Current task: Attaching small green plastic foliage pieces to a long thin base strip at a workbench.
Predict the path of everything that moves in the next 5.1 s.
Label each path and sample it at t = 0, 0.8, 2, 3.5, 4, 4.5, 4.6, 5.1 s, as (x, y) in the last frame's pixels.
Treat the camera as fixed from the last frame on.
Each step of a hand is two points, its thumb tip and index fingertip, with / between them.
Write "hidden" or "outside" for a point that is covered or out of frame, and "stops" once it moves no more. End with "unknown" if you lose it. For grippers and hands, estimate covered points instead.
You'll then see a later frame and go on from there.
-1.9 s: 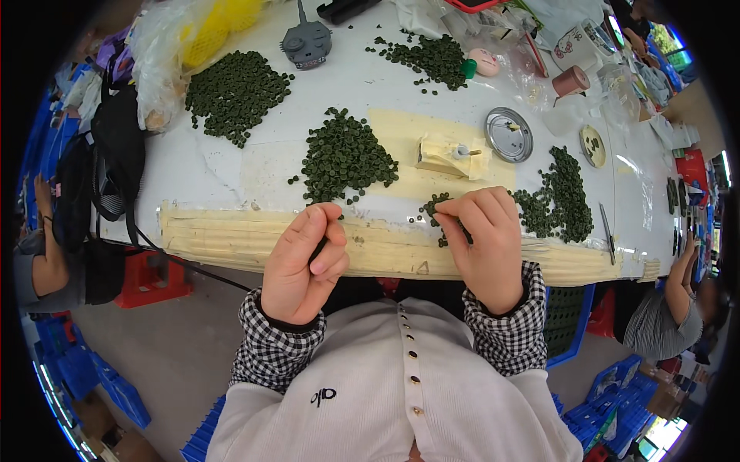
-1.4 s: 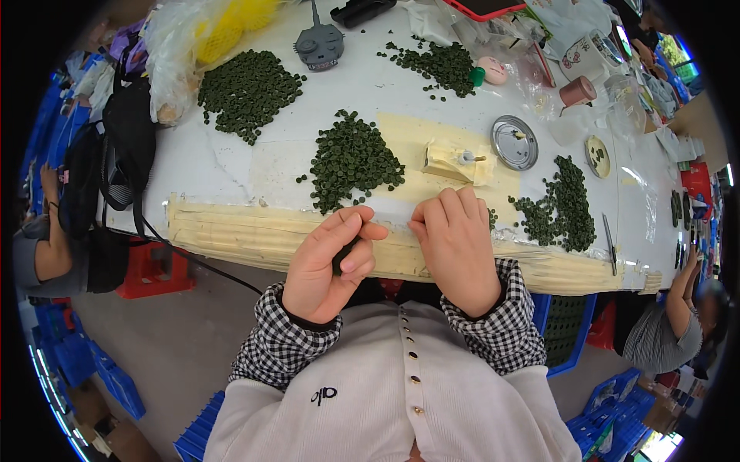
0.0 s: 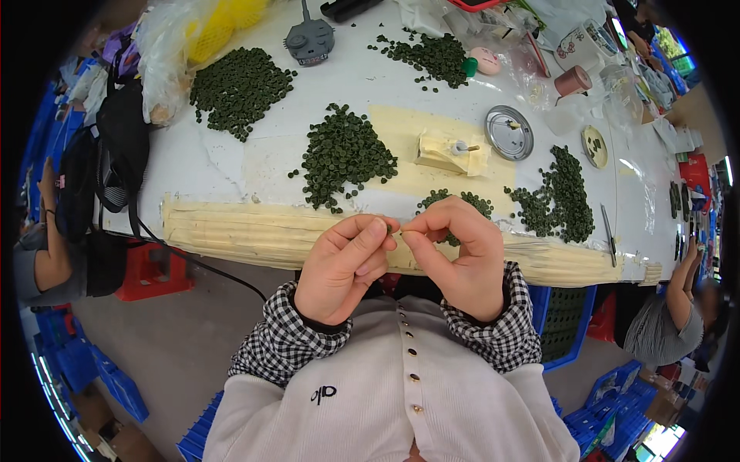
handful of small green plastic discs: hidden (356, 251) (354, 252) (363, 262) (353, 260) (354, 262) (356, 256) (325, 236)
small green plastic disc: (390, 230) (399, 244) (400, 240) (402, 274) (403, 259) (405, 254) (403, 247) hidden
left hand: (373, 224)/(392, 225) (385, 238)/(393, 247) (386, 239)/(399, 238) (393, 276)/(397, 273) (392, 261)/(400, 260) (393, 255)/(401, 251) (393, 250)/(401, 248) (325, 199)/(341, 187)
right hand: (414, 236)/(415, 229) (407, 245)/(410, 231) (413, 240)/(411, 232) (404, 279)/(408, 261) (408, 263)/(413, 250) (413, 259)/(412, 248) (411, 255)/(411, 242) outside

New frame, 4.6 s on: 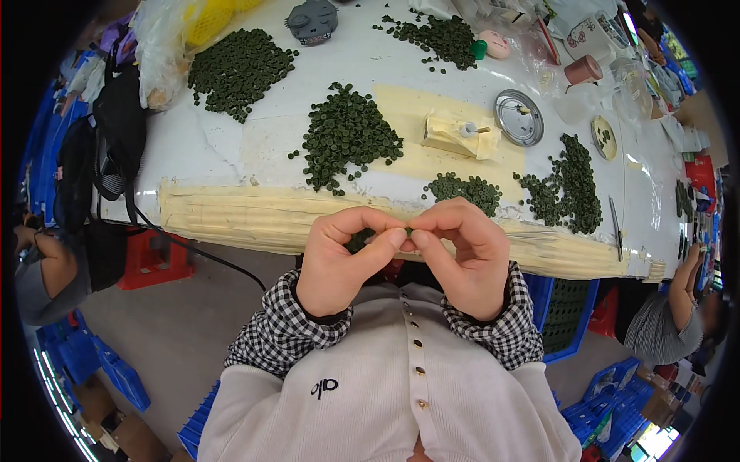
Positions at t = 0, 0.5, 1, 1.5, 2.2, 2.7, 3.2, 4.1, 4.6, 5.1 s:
handful of small green plastic discs: (358, 240) (326, 220) (335, 236) hidden hidden hidden hidden (355, 230) (353, 230) (369, 243)
small green plastic disc: hidden hidden hidden hidden (365, 203) (379, 208) (393, 217) (402, 215) (403, 215) (415, 246)
left hand: (397, 235)/(406, 233) (326, 180)/(344, 168) (344, 193)/(367, 174) (346, 201)/(362, 195) (346, 204)/(368, 190) (365, 212)/(383, 194) (378, 219)/(397, 203) (392, 223)/(398, 205) (388, 219)/(392, 204) (401, 251)/(408, 242)

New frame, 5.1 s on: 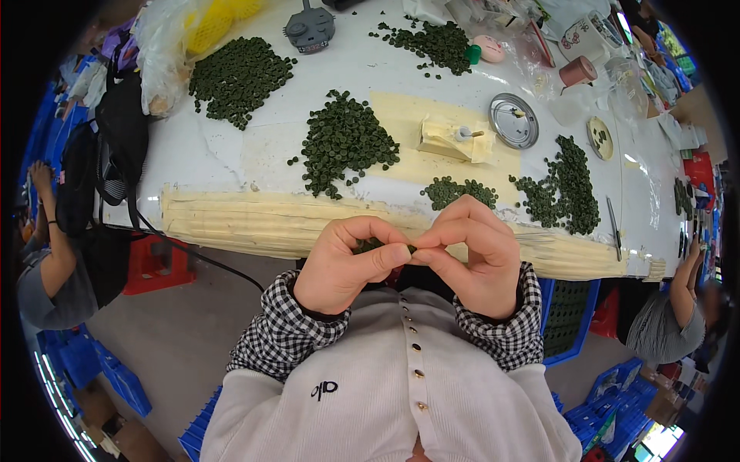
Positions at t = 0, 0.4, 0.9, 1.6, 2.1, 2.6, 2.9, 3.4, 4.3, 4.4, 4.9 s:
handful of small green plastic discs: (367, 246) (359, 255) (365, 252) (357, 255) (335, 226) (329, 234) (331, 239) (339, 245) (348, 235) (349, 234) (354, 229)
left hand: (398, 253)/(405, 245) (400, 258)/(406, 255) (397, 257)/(404, 257) (398, 249)/(401, 243) (332, 190)/(351, 195) (323, 195)/(347, 183) (324, 197)/(349, 192) (335, 203)/(360, 200) unknown
right hand: (420, 254)/(422, 239) (422, 262)/(431, 249) (417, 263)/(429, 252) (421, 253)/(419, 242) (452, 207)/(458, 202) (420, 213)/(427, 208) (453, 209)/(458, 201) (443, 212)/(447, 206) (436, 208)/(437, 200) (437, 209)/(438, 203) (437, 215)/(437, 201)

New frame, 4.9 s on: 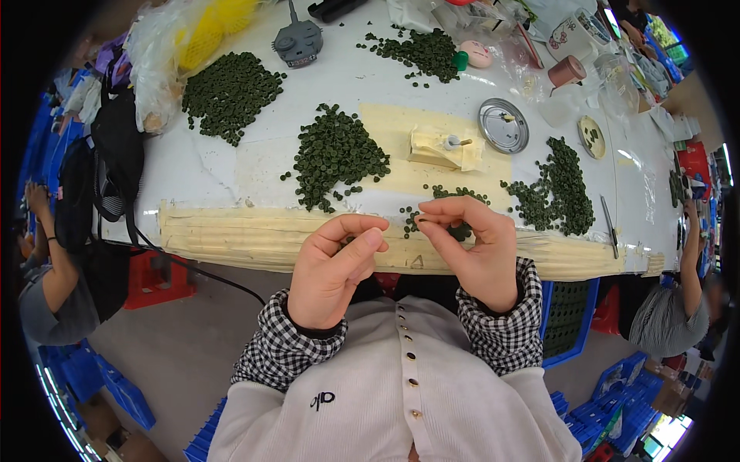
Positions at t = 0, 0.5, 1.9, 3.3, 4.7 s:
handful of small green plastic discs: (347, 241) (366, 246) (362, 246) hidden (359, 260)
small green plastic disc: (419, 218) (411, 235) (399, 239) (395, 240) (407, 247)
left hand: (369, 234)/(380, 224) (402, 236)/(409, 235) (384, 239)/(401, 222) (383, 230)/(396, 248) (397, 252)/(402, 245)
right hand: (429, 224)/(429, 211) (424, 236)/(421, 228) (434, 237)/(438, 232) (413, 254)/(412, 246) (421, 251)/(416, 241)

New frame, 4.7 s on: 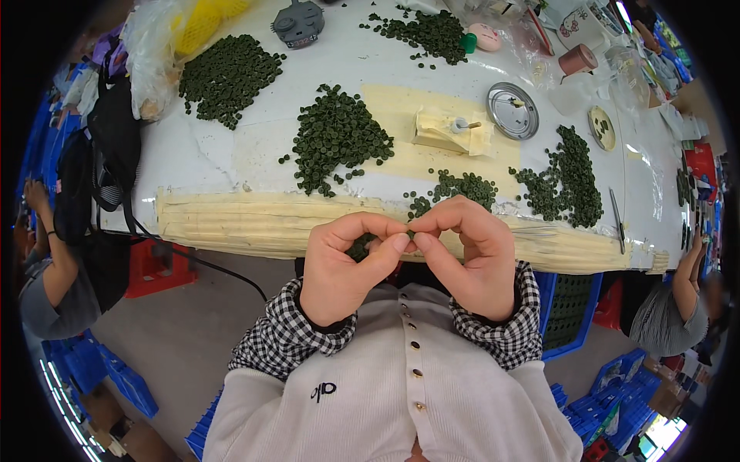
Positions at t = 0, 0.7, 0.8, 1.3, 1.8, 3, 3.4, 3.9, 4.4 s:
handful of small green plastic discs: (360, 247) (324, 231) (323, 234) (327, 239) (343, 249) hidden (359, 235) (351, 240) (343, 236)
left hand: (400, 239)/(405, 232) (325, 181)/(343, 165) (324, 184)/(344, 167) (326, 190)/(353, 179) (357, 204)/(382, 193) (380, 224)/(393, 205) (388, 239)/(394, 217) (390, 242)/(390, 222) (384, 232)/(381, 210)
right hand: (425, 239)/(421, 228) (430, 204)/(436, 197) (423, 200)/(428, 195) (412, 195)/(423, 193) (436, 200)/(440, 190) (428, 232)/(428, 220) (422, 234)/(424, 221) (419, 230)/(421, 217) (413, 238)/(404, 213)

